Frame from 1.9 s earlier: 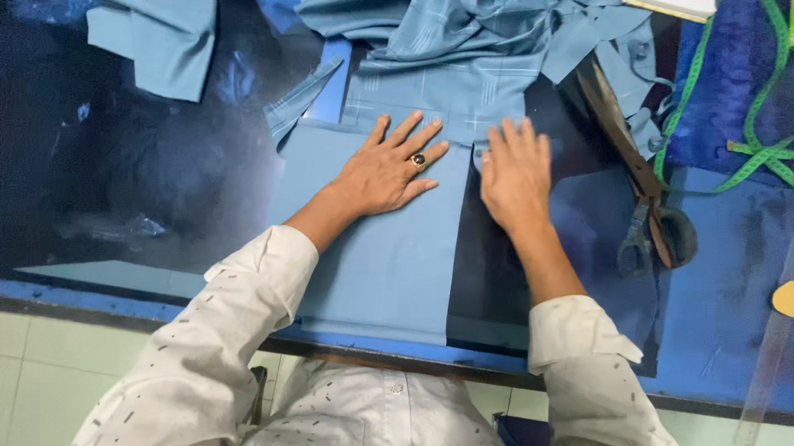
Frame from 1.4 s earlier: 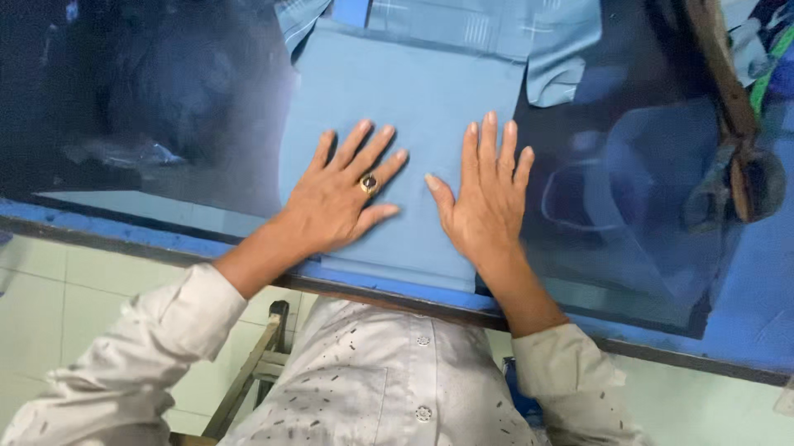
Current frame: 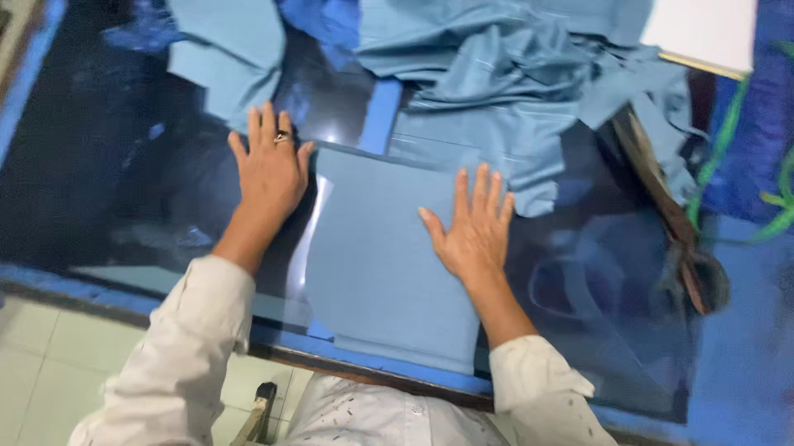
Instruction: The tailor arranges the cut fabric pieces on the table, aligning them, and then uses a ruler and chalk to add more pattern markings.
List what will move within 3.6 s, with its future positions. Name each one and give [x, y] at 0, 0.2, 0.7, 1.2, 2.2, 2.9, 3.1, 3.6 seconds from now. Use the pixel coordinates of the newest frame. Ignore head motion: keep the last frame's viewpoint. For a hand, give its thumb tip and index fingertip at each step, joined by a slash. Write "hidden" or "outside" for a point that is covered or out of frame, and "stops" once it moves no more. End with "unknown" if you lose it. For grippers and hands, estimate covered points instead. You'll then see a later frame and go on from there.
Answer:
flat blue fabric panel with curved edge: [395, 254] [395, 254] [395, 254] [395, 254] [395, 254] [412, 255] stops
left hand: [312, 152]/[286, 120] [415, 224]/[416, 179] [490, 229]/[501, 192] [494, 220]/[507, 190] [495, 198]/[509, 155] [428, 174]/[428, 163] [425, 177]/[420, 169] [428, 176]/[420, 171]
right hand: [423, 216]/[464, 180] [427, 216]/[464, 178] [529, 198]/[525, 183] [523, 221]/[550, 221] [529, 130]/[527, 122] [503, 191]/[506, 180] [503, 190]/[507, 186] [506, 190]/[510, 189]

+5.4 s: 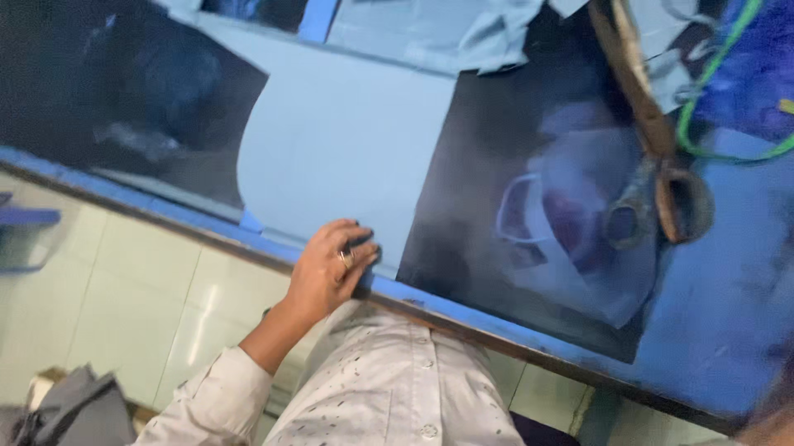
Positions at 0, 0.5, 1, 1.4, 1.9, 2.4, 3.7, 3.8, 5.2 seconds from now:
long clear plastic ruler: hidden hidden hidden outside [475, 299] [462, 276] [440, 229] [415, 200] [368, 237]
yellow tailor's chalk: hidden hidden outside outside [375, 436] [370, 426] [358, 391] [357, 375] hidden
left hand: [374, 263]/[378, 252] [363, 273]/[361, 229] [342, 80]/[368, 37] [344, 77]/[368, 27] [289, 291]/[348, 272] [321, 146]/[358, 99] [249, 280]/[315, 267] [263, 283]/[320, 265] [413, 173]/[434, 120]

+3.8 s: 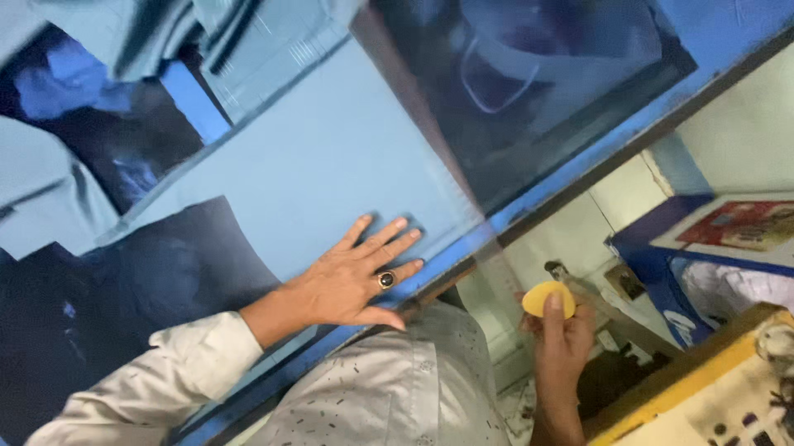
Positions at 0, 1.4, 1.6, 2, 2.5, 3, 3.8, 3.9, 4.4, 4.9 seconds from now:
long clear plastic ruler: [428, 142] [459, 208] [460, 221] [457, 221] [463, 218] [462, 217] [442, 207] [438, 197] [422, 187] [433, 205]
yellow tailor's chalk: [548, 301] hidden [555, 317] [539, 288] [539, 283] [541, 284] [420, 107] [405, 97] [344, 21] [520, 262]
left hand: [402, 333]/[424, 268] [397, 134]/[363, 83] [407, 155]/[360, 81] [406, 154]/[357, 82] stops

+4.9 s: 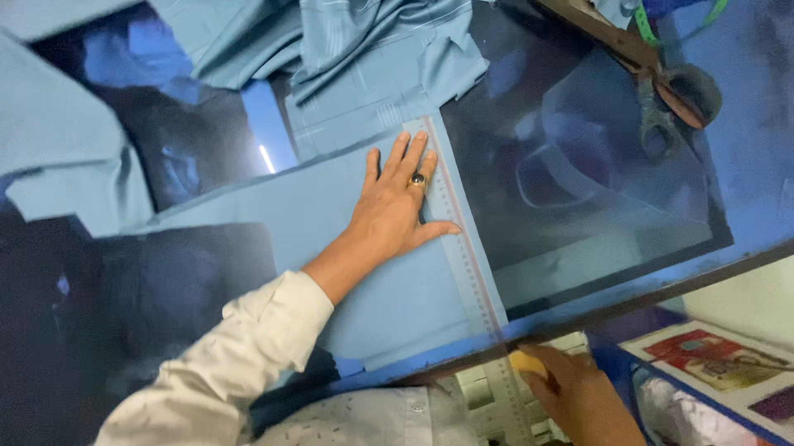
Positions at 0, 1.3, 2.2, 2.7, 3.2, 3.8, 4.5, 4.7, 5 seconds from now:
long clear plastic ruler: [478, 304] [204, 385] [237, 376] stops
yellow tailor's chalk: [528, 364] [428, 362] hidden hidden hidden [378, 313] [387, 301] stops
folded blue fabric piece: [56, 12] [56, 12] [56, 12] outside outside outside [84, 324] [77, 319] [111, 260]
left hand: [457, 237]/[432, 160] [245, 365]/[255, 335] [201, 241]/[215, 239] outside outside outside outside/[14, 409] [31, 406]/[59, 392] [37, 368]/[83, 351]
right hand: [532, 385]/[527, 352] [414, 396]/[416, 380] unknown

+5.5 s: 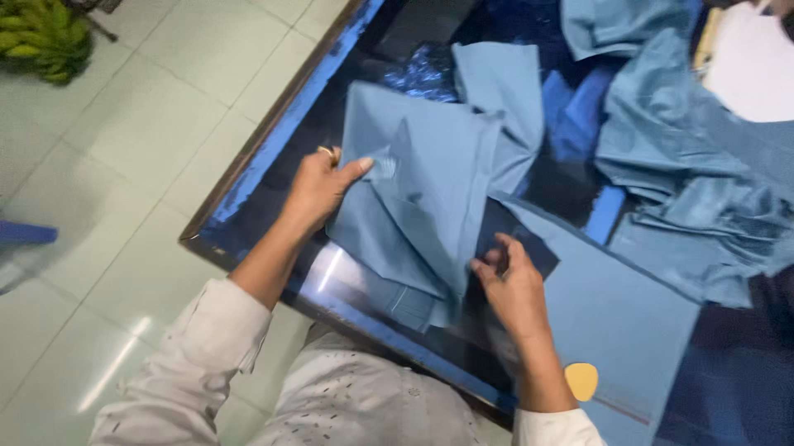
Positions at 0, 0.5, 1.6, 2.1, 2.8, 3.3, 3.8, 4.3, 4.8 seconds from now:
long clear plastic ruler: [465, 341] [465, 341] [465, 341] [465, 341] [465, 341] [465, 341] [472, 339] [487, 381] [481, 377]
yellow tailor's chalk: [581, 380] [581, 380] [581, 380] [581, 380] [581, 380] [578, 385] [571, 428] outside outside
folded blue fabric piece: [416, 198] [400, 203] [383, 198] [411, 224] [392, 197] [410, 135] stops
left hand: [364, 168]/[353, 171] [329, 206]/[328, 205] [295, 171]/[283, 169] [373, 192]/[373, 189] [401, 209]/[388, 200] [487, 299]/[485, 300] [494, 367]/[504, 343] [496, 400]/[516, 386] [495, 401]/[513, 381]
right hand: [473, 270]/[490, 248] [430, 242]/[439, 238] [341, 329]/[332, 312] [494, 310]/[515, 318] [422, 331]/[418, 327] [568, 383]/[599, 390] [574, 435]/[574, 434] outside outside

